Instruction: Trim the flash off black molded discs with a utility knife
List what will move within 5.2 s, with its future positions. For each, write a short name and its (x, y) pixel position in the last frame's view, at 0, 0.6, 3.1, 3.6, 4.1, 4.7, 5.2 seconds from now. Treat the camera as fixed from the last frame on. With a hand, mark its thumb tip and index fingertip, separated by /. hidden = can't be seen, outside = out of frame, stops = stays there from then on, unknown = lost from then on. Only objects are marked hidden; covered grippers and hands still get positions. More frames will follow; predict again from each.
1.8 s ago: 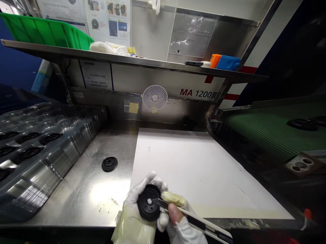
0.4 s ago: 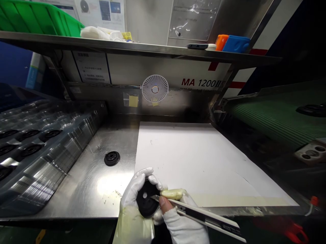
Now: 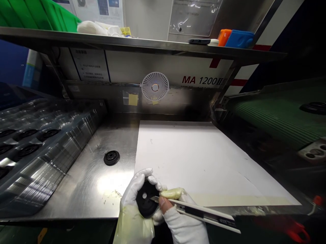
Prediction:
utility knife: hidden (193, 207) (244, 185) (203, 110) (194, 125) (171, 182) (164, 183)
black molded disc: (147, 198) (146, 198) (119, 179) (108, 168) (97, 157) stops
black molded disc: hidden hidden hidden hidden (185, 120) (155, 177) (152, 182)
left hand: (147, 174)/(149, 171) (147, 174)/(149, 171) (125, 177)/(124, 169) unknown

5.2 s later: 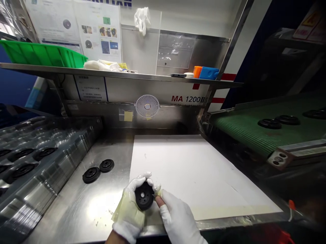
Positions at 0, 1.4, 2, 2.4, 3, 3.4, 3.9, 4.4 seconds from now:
utility knife: (156, 197) (153, 202) (149, 206) (154, 202) (150, 205) (153, 204) (149, 206) (144, 213)
left hand: (145, 178)/(148, 174) (144, 176)/(145, 171) (144, 177)/(143, 172) (144, 177)/(144, 171) (141, 176)/(142, 169) (144, 180)/(146, 173) (142, 183)/(146, 173) (142, 178)/(143, 175)
right hand: (160, 197)/(159, 206) (157, 203)/(152, 208) (155, 207)/(151, 213) (157, 206)/(152, 209) (154, 209)/(150, 212) (157, 207)/(152, 206) (154, 210)/(148, 211) (151, 215)/(146, 222)

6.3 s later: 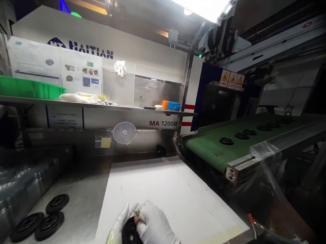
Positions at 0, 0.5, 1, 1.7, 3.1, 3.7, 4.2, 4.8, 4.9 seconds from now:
utility knife: (139, 217) outside outside outside outside outside outside outside outside
black molded disc: (132, 234) (94, 242) outside outside (109, 237) (109, 234) (109, 234) (106, 238) (104, 239)
left hand: (129, 204)/(135, 200) (111, 212)/(115, 208) (111, 220)/(117, 214) (116, 224)/(122, 210) (117, 217)/(120, 211) (114, 222)/(120, 208) (112, 223)/(119, 207) (113, 224)/(120, 210) (112, 226)/(120, 212)
right hand: (142, 217)/(138, 217) outside outside outside outside outside outside outside outside

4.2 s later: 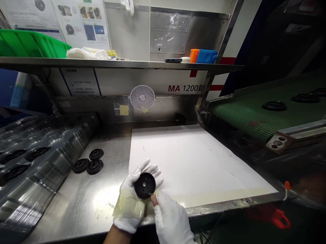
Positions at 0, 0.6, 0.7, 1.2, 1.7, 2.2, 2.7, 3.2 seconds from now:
utility knife: (151, 195) (149, 197) (152, 194) (149, 198) (191, 188) (186, 168) (155, 206) (154, 210)
black molded disc: (145, 185) (143, 188) (142, 190) (139, 189) (137, 188) (134, 190) (135, 192) (136, 193)
left hand: (141, 172)/(145, 161) (142, 173)/(147, 164) (141, 174)/(146, 165) (137, 172)/(141, 164) (134, 169)/(139, 163) (132, 171)/(137, 166) (134, 171)/(139, 167) (134, 172)/(140, 169)
right hand: (156, 197)/(154, 204) (155, 198)/(153, 205) (157, 197)/(153, 204) (153, 197)/(150, 210) (178, 186)/(177, 183) (181, 178)/(183, 164) (156, 209)/(160, 219) (154, 210)/(164, 223)

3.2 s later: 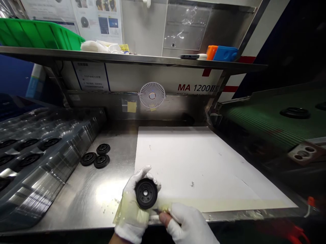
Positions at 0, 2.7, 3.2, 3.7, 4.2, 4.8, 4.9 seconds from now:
utility knife: (161, 212) hidden (188, 153) (167, 180) (165, 193) (156, 197) (157, 195)
black molded disc: (146, 193) hidden hidden (86, 180) stops
black molded disc: (295, 113) hidden (185, 168) (155, 190) (149, 193) (149, 187) (149, 188)
left hand: (143, 170)/(148, 168) (115, 172)/(116, 162) unknown

